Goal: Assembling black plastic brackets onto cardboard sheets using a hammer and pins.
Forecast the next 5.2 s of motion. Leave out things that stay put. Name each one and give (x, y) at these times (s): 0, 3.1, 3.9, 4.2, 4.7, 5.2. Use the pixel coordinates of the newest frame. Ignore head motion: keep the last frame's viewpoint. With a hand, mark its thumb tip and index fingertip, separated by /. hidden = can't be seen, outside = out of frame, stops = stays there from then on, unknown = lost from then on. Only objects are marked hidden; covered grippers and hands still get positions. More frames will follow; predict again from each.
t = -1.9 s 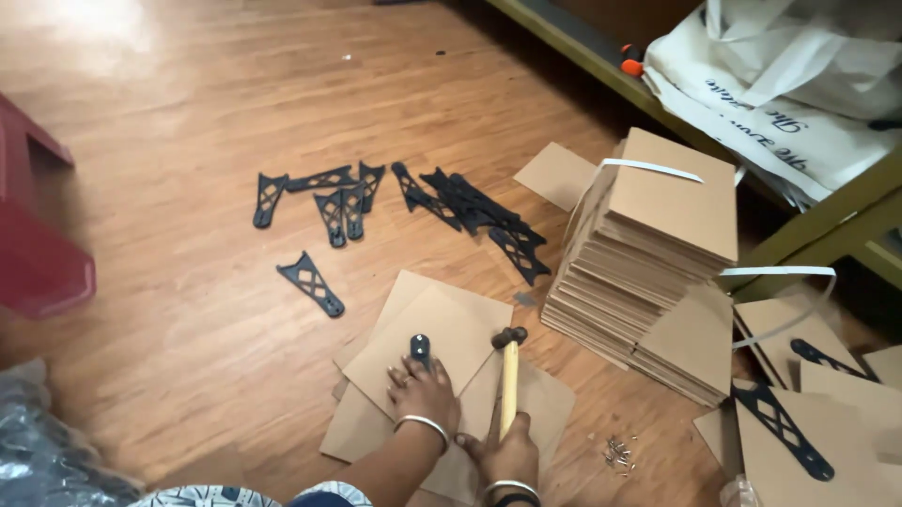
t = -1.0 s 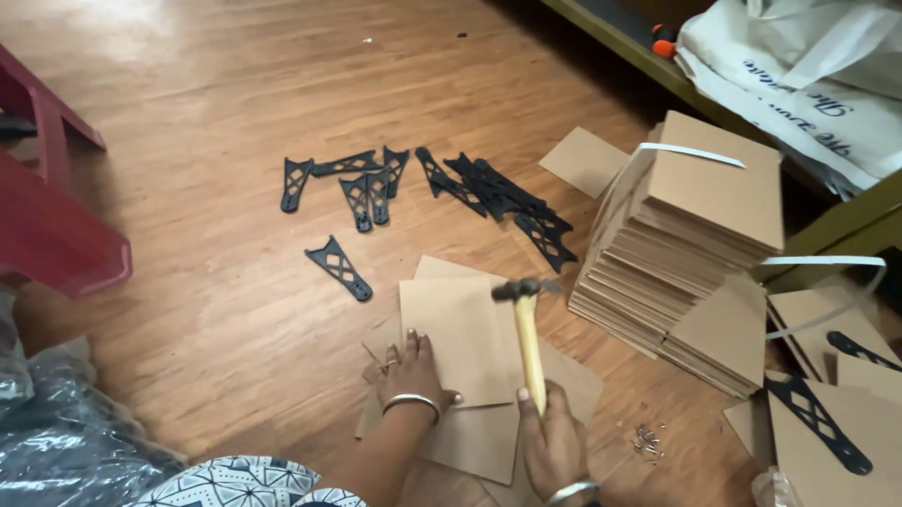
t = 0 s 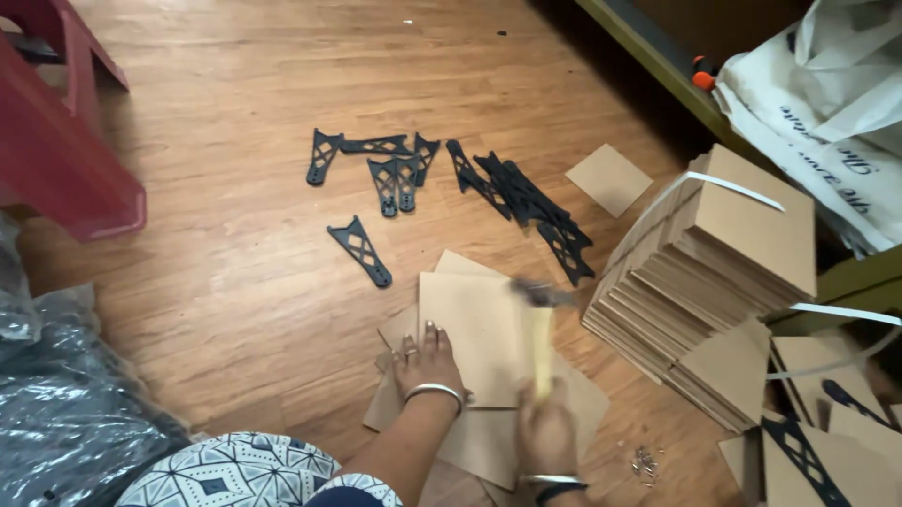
wooden-handled hammer: (540, 349) (561, 394) stops
brown cardboard sheet: (730, 366) (797, 394) (462, 330) stops
black plastic bracket: (361, 252) (361, 252) (361, 252) (361, 252) (333, 300) (464, 410)
left hand: (472, 399)/(438, 326) (352, 380)/(366, 360) (399, 354)/(386, 338) (385, 299)/(388, 275) (389, 281)/(389, 281) (495, 386)/(477, 385)
right hand: (527, 381)/(543, 385) (797, 453)/(801, 457) (467, 456)/(483, 407) (479, 422)/(498, 373) (484, 415)/(507, 363) (498, 442)/(493, 422)

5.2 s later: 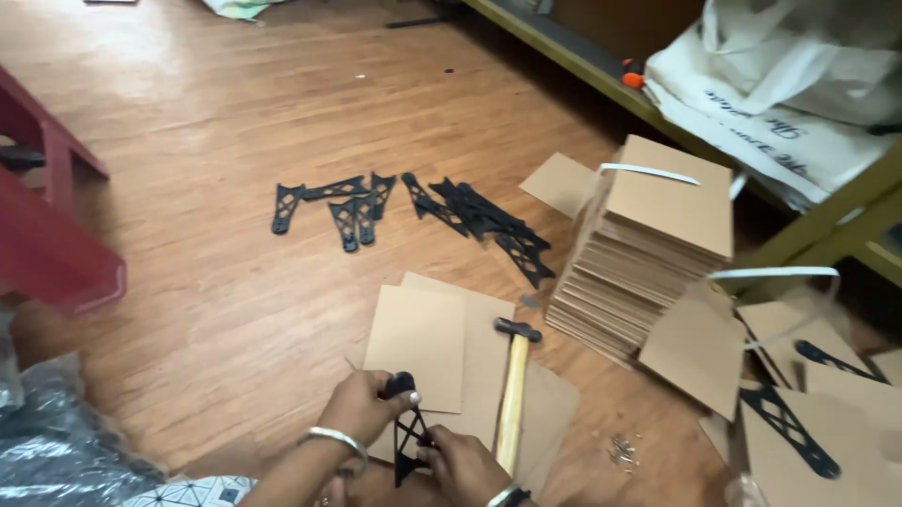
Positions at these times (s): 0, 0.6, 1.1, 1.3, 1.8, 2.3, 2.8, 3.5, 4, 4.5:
brown cardboard sheet: (416, 346) (415, 344) (434, 346) (434, 347) (431, 349) (428, 350) (427, 348) (430, 354) (431, 355) (426, 349)
black plastic bracket: (409, 427) (470, 384) (449, 371) (441, 377) (434, 372) (430, 372) (430, 371) (440, 378) (433, 380) (434, 372)
left hand: (413, 394)/(400, 396) (422, 392)/(379, 351) (399, 396)/(405, 347) (388, 380)/(407, 342) (411, 384)/(405, 342) (409, 385)/(406, 342) (418, 388)/(406, 340) (435, 375)/(389, 321) (433, 378)/(383, 324) (429, 371)/(379, 318)
right hand: (429, 452)/(425, 432) (474, 418)/(480, 406) (460, 394)/(465, 388) (452, 394)/(459, 390) (445, 387)/(453, 387) (442, 387)/(450, 386) (442, 389)/(449, 387) (465, 397)/(472, 394) (624, 459)/(620, 450) (599, 436)/(603, 435)

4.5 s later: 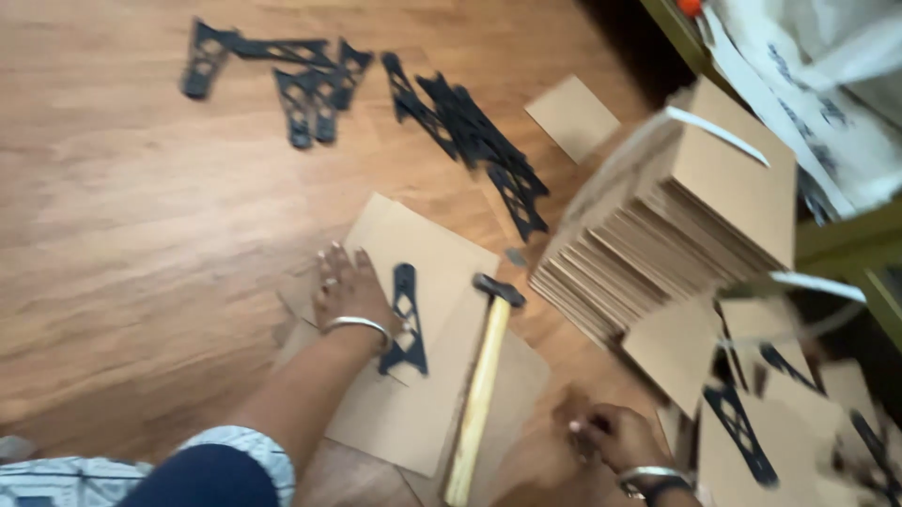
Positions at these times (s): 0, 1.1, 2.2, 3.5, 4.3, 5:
wooden-handled hammer: (479, 383) (479, 383) (509, 358) (471, 347) (477, 290) (477, 290)
left hand: (405, 326)/(354, 247) (388, 299)/(354, 243) (399, 310)/(363, 244) (410, 325)/(365, 249) (402, 315)/(365, 247) (404, 297)/(360, 247)
right hand: (571, 427)/(574, 426) (418, 258)/(418, 266) (503, 398)/(510, 387) (464, 361)/(477, 351) (567, 385)/(568, 395) (422, 270)/(427, 281)

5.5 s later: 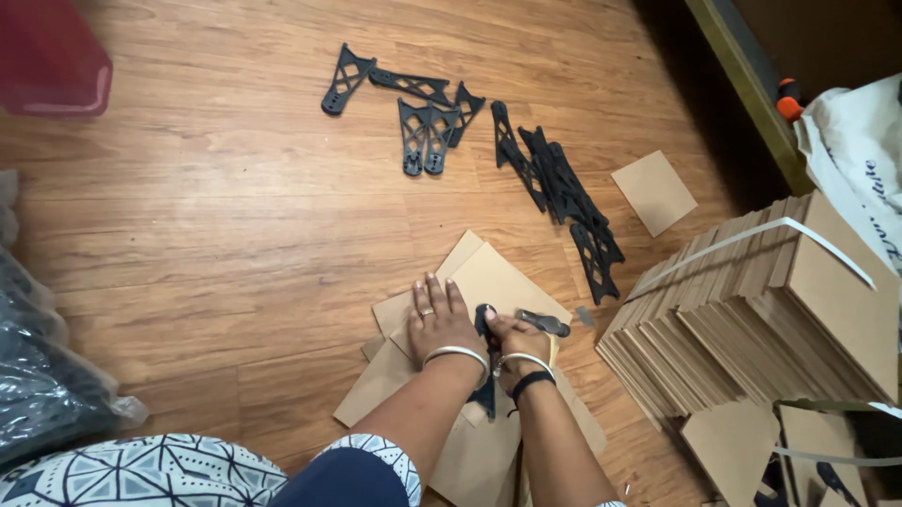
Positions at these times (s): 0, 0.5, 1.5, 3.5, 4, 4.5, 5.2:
wooden-handled hammer: (538, 338) (538, 338) (538, 338) (550, 372) (543, 387) (580, 367) (552, 386)
brown cardboard sheet: (478, 330) (481, 329) (483, 326) (489, 327) (495, 327) (502, 325) (502, 322)
black plastic bracket: (486, 362) (489, 360) (485, 360) (490, 362) (496, 357) (502, 356) (502, 335)
left hand: (478, 322)/(445, 277) (474, 334)/(451, 277) (467, 325)/(448, 276) (475, 349)/(455, 279) (493, 359)/(464, 275) (498, 355)/(471, 273) (528, 395)/(509, 331)
right hand: (487, 312)/(490, 319) (512, 311)/(513, 325) (499, 324)/(502, 331) (542, 380)/(541, 391) (538, 455)/(554, 445) (561, 437)/(577, 429) (498, 423)/(535, 430)

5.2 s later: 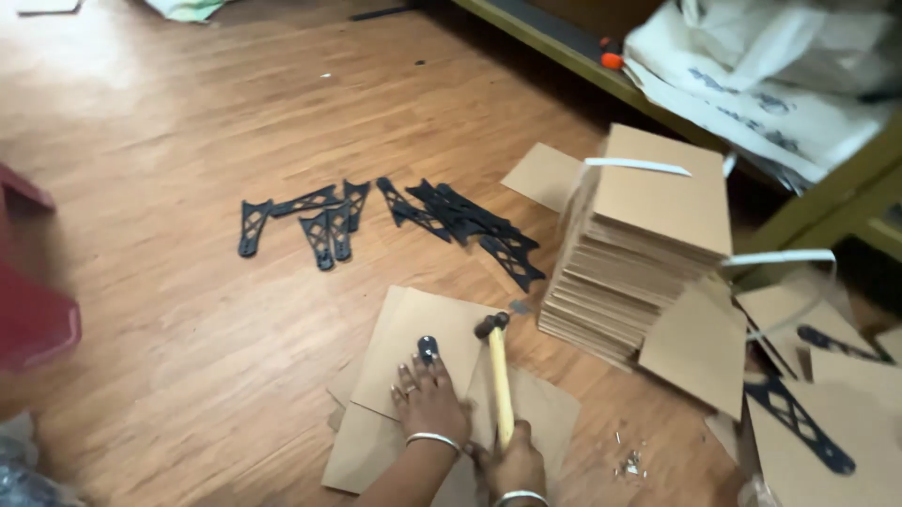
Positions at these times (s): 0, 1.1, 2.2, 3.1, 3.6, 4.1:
wooden-handled hammer: (500, 383) (490, 355) (503, 373) (464, 397) (499, 441) (500, 379)
brown cardboard sheet: (423, 355) (409, 393) (404, 402) (407, 392) (399, 402) outside
black plastic bracket: (428, 366) hidden hidden hidden hidden outside
left hand: (475, 405)/(435, 359) (409, 460)/(353, 391) (405, 460)/(354, 392) (403, 442)/(361, 385) (393, 486)/(399, 446) unknown
right hand: (471, 442)/(512, 430) (485, 434)/(499, 420) (480, 435)/(501, 437) (464, 447)/(482, 448) outside/(426, 457) outside

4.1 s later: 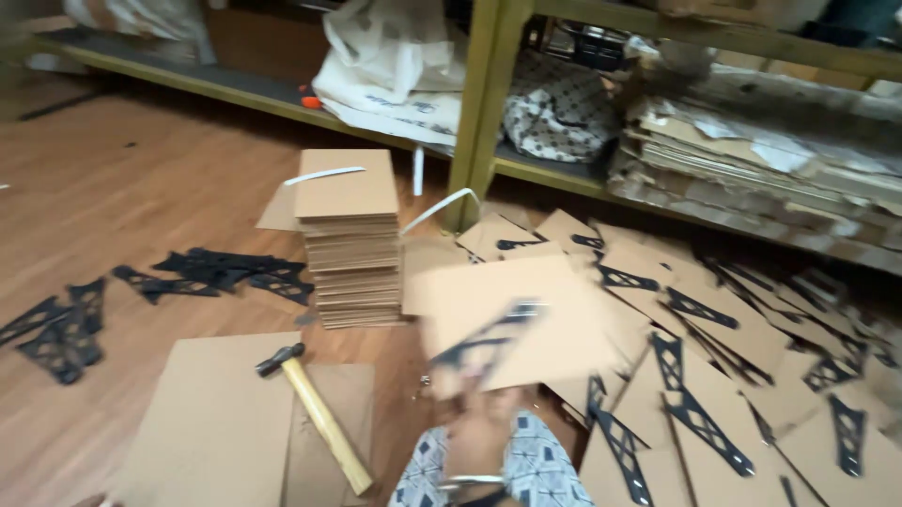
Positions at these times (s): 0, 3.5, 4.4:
brown cardboard sheet: (427, 268) (427, 268) (216, 455)
bunch of black plastic brackets: (225, 270) outside outside
right hand: (469, 368)/(457, 363) outside (305, 456)/(311, 453)

